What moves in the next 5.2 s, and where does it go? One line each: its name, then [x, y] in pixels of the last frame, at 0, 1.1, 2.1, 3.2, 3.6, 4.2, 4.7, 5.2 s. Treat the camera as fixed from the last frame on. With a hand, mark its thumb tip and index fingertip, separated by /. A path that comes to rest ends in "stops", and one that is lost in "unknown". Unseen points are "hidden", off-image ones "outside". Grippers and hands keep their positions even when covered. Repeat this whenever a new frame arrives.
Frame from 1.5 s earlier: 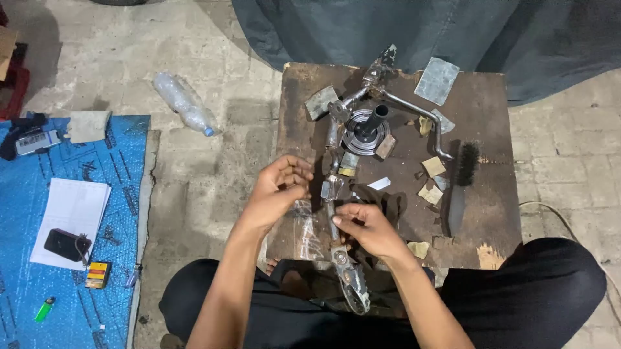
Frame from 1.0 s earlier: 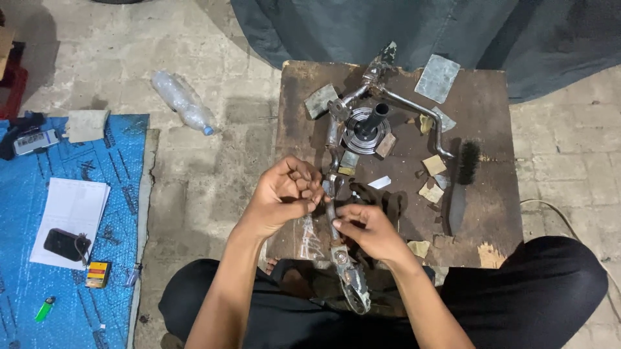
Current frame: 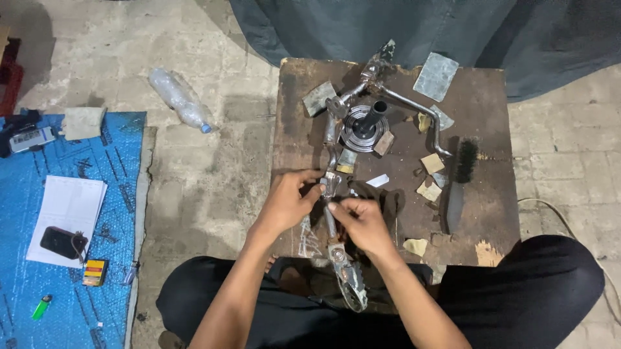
small piece of sandpaper: [333, 203] [334, 226] [335, 218] [331, 219] [332, 213] [334, 212] stops
right hand: [333, 207]/[334, 218] [328, 233]/[327, 213] [332, 224]/[334, 218] [330, 225]/[327, 218] [330, 217]/[328, 215] [333, 217]/[334, 217] stops

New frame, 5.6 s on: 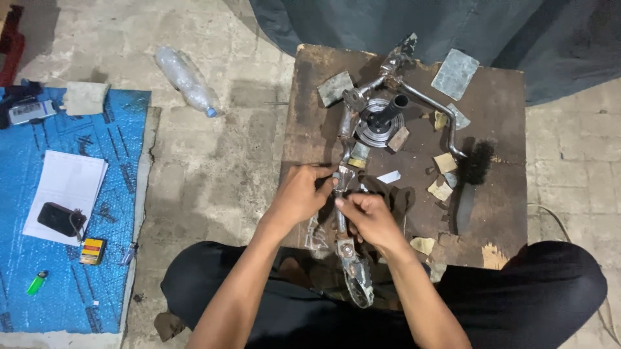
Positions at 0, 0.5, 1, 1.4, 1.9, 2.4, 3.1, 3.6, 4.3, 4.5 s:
small piece of sandpaper: [340, 199] [349, 211] [346, 226] [344, 226] [341, 216] [343, 215] [339, 194] [341, 217] [342, 228] [340, 205]
right hand: [341, 202]/[346, 219] [349, 214]/[351, 218] [343, 231]/[339, 213] [341, 230]/[337, 212] [340, 220]/[339, 215] [340, 217]/[342, 215] [339, 198]/[337, 209] [340, 220]/[340, 213] [333, 237]/[333, 210] [341, 209]/[343, 216]

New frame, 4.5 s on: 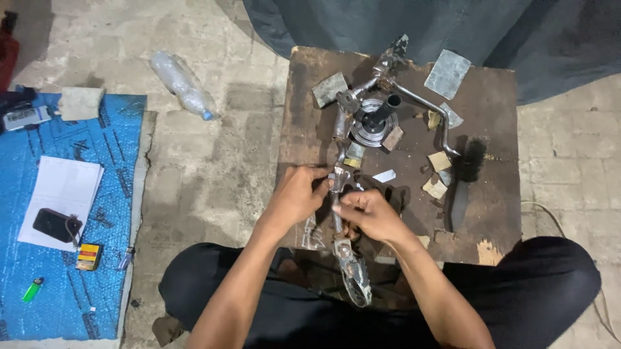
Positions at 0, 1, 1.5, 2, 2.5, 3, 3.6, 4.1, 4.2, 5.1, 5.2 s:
small piece of sandpaper: [337, 205] [337, 216] [338, 226] [333, 223] [337, 211] [339, 205] [344, 222] [342, 221] [342, 219] [339, 205] [347, 202]
right hand: [338, 209]/[340, 216] [328, 217]/[337, 216] [333, 225]/[332, 214] [329, 229]/[328, 216] [337, 210]/[337, 217] [339, 209]/[333, 210] [340, 224]/[331, 211] [340, 226]/[332, 210] [341, 224]/[332, 209] [339, 209]/[339, 210] [347, 206]/[348, 208]

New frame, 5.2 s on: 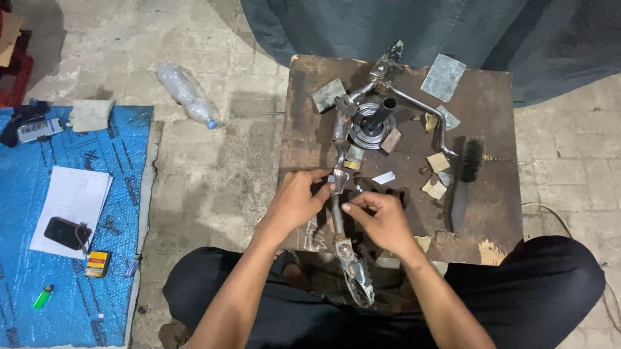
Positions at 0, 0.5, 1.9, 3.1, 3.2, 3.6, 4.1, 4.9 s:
small piece of sandpaper: [346, 205] [347, 217] [338, 222] [338, 215] [340, 225] [339, 219] [339, 225] [330, 220]
left hand: [328, 186]/[328, 174] [330, 188]/[322, 187] [331, 180]/[323, 187] [330, 176]/[325, 185] [327, 176]/[324, 185] [330, 176]/[326, 182] [328, 177]/[324, 180] [328, 171]/[324, 176]
right hand: [346, 208]/[347, 210] [349, 217]/[344, 218] [336, 226]/[337, 223] [336, 218]/[337, 217] [337, 228]/[341, 228] [336, 221]/[338, 220] [336, 227]/[338, 224] [330, 222]/[331, 219]

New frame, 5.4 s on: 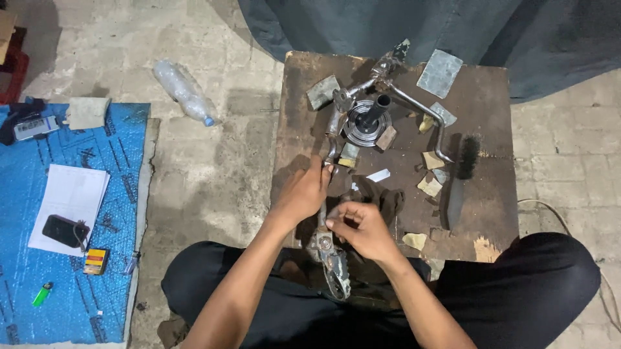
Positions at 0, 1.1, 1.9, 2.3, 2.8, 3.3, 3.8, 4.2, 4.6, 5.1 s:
right hand: [328, 224]/[331, 222] [321, 219]/[331, 212] [321, 218]/[333, 210] [321, 219]/[334, 211] [317, 220]/[331, 216] [317, 219]/[331, 216] [312, 221]/[329, 219] [313, 223]/[325, 219] stops

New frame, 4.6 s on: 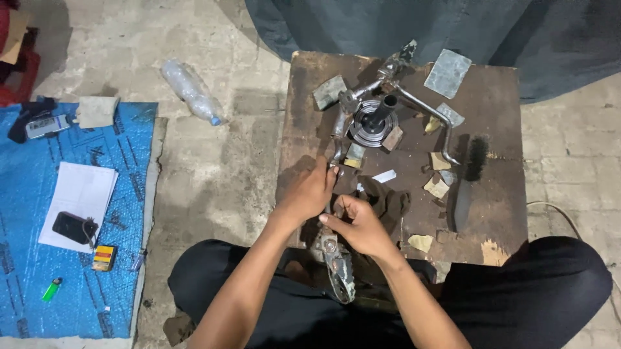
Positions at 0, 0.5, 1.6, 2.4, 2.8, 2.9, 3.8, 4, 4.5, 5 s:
small piece of sandpaper: hidden hidden [327, 222] [328, 222] [330, 220] [326, 213] [327, 206] [328, 215] [328, 210] [330, 201]
left hand: [327, 170]/[325, 175] [328, 167]/[323, 170] [327, 171]/[323, 172] [328, 171]/[323, 171] [328, 171]/[322, 169] [328, 171]/[323, 169] [330, 171]/[326, 171] [333, 170]/[323, 161] stops
right hand: [322, 222]/[334, 221] [321, 223]/[337, 219] [322, 227]/[336, 217] [322, 228]/[338, 217] [324, 225]/[337, 217] [324, 217]/[338, 215] [326, 210]/[338, 212] [325, 217]/[334, 209] [327, 214]/[339, 199] [328, 204]/[342, 193]

